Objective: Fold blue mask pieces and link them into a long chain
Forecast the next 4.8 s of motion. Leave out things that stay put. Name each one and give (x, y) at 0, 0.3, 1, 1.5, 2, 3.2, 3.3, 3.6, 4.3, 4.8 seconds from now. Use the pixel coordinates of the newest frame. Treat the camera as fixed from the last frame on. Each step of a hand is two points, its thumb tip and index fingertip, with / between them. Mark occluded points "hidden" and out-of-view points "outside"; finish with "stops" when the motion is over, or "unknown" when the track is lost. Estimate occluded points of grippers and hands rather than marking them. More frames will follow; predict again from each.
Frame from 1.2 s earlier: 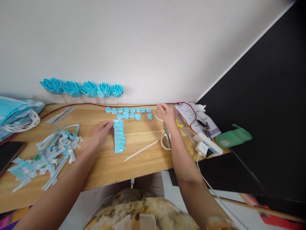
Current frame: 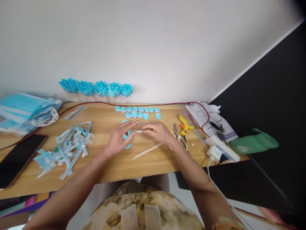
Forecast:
thin white tape roll: (139, 128) (137, 124) (139, 125) (142, 136) (140, 136) (127, 119) (127, 117) (129, 119) (131, 122) (133, 124)
white-handled scissors: (178, 137) (178, 137) (178, 137) (178, 137) (178, 137) (178, 138) (186, 137) (162, 161) (147, 156) (144, 152)
left hand: (135, 132)/(139, 125) (135, 130)/(134, 133) (134, 131)/(130, 136) (139, 139)/(136, 142) (137, 140)/(136, 142) (124, 122)/(129, 126) (126, 124)/(130, 125) (128, 124)/(131, 129) (128, 126)/(131, 136) (130, 128)/(135, 135)
right hand: (143, 131)/(142, 131) (156, 125)/(153, 125) (167, 135)/(164, 129) (148, 139)/(145, 140) (146, 136)/(143, 138) (179, 140)/(180, 135) (188, 138)/(190, 134) (168, 154)/(157, 153) (157, 163)/(138, 152) (153, 155)/(133, 151)

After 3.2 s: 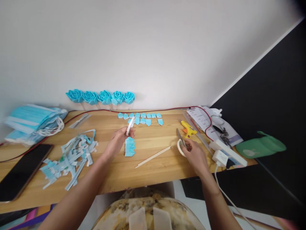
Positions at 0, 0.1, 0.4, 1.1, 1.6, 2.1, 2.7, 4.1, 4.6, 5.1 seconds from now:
thin white tape roll: (130, 126) (130, 125) (133, 126) (134, 129) (136, 132) (140, 135) (137, 131) (129, 124) (137, 130) (137, 130)
white-handled scissors: (182, 143) (190, 142) (168, 168) (152, 164) (148, 161) (143, 153) (138, 146) (145, 142) stops
left hand: (128, 130)/(133, 133) (130, 132)/(133, 132) (131, 132)/(134, 136) (132, 133)/(135, 143) (134, 136)/(138, 142) (138, 144)/(142, 146) (136, 141)/(139, 146) (125, 127)/(125, 136) (133, 134)/(133, 140) (135, 136)/(133, 142)
right hand: (182, 145)/(183, 140) (192, 144)/(193, 139) (173, 160)/(161, 160) (162, 171)/(143, 160) (158, 162)/(137, 159) (157, 156)/(135, 156) (154, 146)/(136, 154) (150, 144)/(137, 148) stops

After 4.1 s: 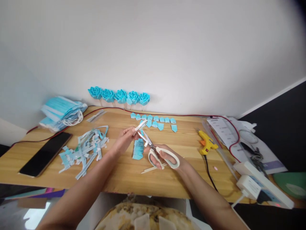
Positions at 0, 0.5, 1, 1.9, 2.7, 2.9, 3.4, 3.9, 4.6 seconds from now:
thin white tape roll: (141, 126) (148, 134) (148, 134) (146, 128) (143, 127) (146, 129) (148, 131) (148, 131) (146, 130)
white-handled scissors: (157, 152) (158, 152) (158, 152) (151, 161) (156, 152) (157, 152) (158, 151) (159, 150) (152, 165)
left hand: (137, 129)/(135, 138) (144, 138)/(142, 143) (145, 139)/(142, 145) (144, 133)/(142, 139) (139, 130)/(142, 135) (140, 134)/(142, 140) (143, 137)/(142, 145) (143, 136)/(143, 143) (143, 133)/(140, 142)
right hand: (161, 152)/(146, 153) (162, 152)/(146, 153) (161, 150)/(148, 154) (150, 166)/(140, 161) (159, 153)/(145, 154) (160, 152)/(145, 155) (161, 150)/(148, 157) (162, 148)/(147, 152) (146, 172)/(140, 164)

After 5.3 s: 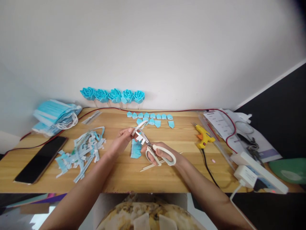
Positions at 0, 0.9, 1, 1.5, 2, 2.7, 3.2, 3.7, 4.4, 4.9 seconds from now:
thin white tape roll: (140, 127) (141, 127) (141, 127) (141, 129) (143, 127) (144, 127) (146, 129) (185, 136) (187, 140) (187, 140)
white-handled scissors: (154, 150) (154, 150) (155, 151) (155, 151) (156, 149) (156, 149) (160, 142) (207, 144) (187, 154) (172, 157)
pair of wooden skewers: (153, 165) (153, 165) (153, 165) (153, 165) (153, 165) (153, 165) (153, 165) (153, 165) (162, 165) (135, 170)
left hand: (134, 129)/(136, 137) (136, 132)/(136, 141) (137, 133)/(137, 140) (137, 134)/(137, 142) (137, 134)/(138, 143) (139, 133)/(135, 142) (142, 136)/(139, 142) (186, 138)/(186, 139) (154, 166)/(151, 166) (123, 171)/(120, 174)
right hand: (157, 151)/(143, 153) (157, 150)/(143, 153) (157, 150)/(142, 153) (158, 149)/(147, 157) (158, 145)/(146, 155) (158, 144)/(146, 153) (157, 148)/(147, 138) (232, 153)/(208, 130) (194, 154)/(183, 152) (177, 152)/(172, 154)

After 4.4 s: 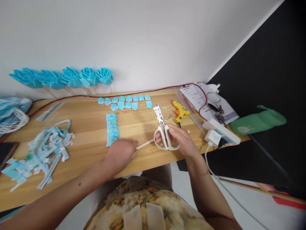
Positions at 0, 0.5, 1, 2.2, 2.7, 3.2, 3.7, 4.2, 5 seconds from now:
white-handled scissors: (164, 130) (152, 137) (146, 143) (147, 145) stops
pair of wooden skewers: (142, 146) (114, 157) (112, 159) (102, 163) stops
bunch of small blue mask petals: (125, 102) (125, 102) (125, 102) (122, 103) (125, 106) (126, 108) (127, 108) stops
left hand: (134, 148)/(132, 150) (101, 161)/(99, 165) (98, 162)/(97, 167) (105, 103)/(106, 98) (114, 107)/(117, 104) (104, 114)/(112, 113) (107, 116)/(110, 118) (108, 118)/(115, 114) (102, 112)/(107, 106)
right hand: (168, 129)/(159, 129) (154, 130)/(150, 133) (147, 135)/(143, 140) (139, 98)/(139, 95) (135, 107)/(133, 106) (148, 102)/(142, 101) (153, 107)/(151, 108) (146, 108)/(147, 112) (145, 107)/(140, 105)

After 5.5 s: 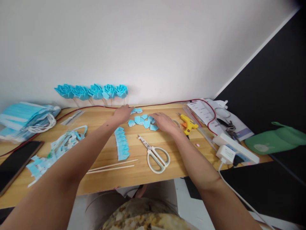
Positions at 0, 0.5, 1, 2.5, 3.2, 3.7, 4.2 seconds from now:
bunch of small blue mask petals: (142, 119) (145, 120) (146, 123) (144, 126) stops
small blue mask petal: hidden hidden hidden (148, 123) (139, 120) (139, 122) (137, 121)
left hand: (127, 112)/(133, 108) (136, 116)/(142, 114) (138, 117)/(146, 114) (133, 150)/(136, 156) (139, 124)/(137, 130) (136, 123)/(135, 129) (135, 120)/(133, 126)
right hand: (156, 121)/(149, 116) (159, 116)/(155, 118) (159, 118)/(158, 121) (151, 124)/(146, 121) (148, 115)/(143, 112) (141, 122)/(140, 114) (140, 124)/(138, 118)

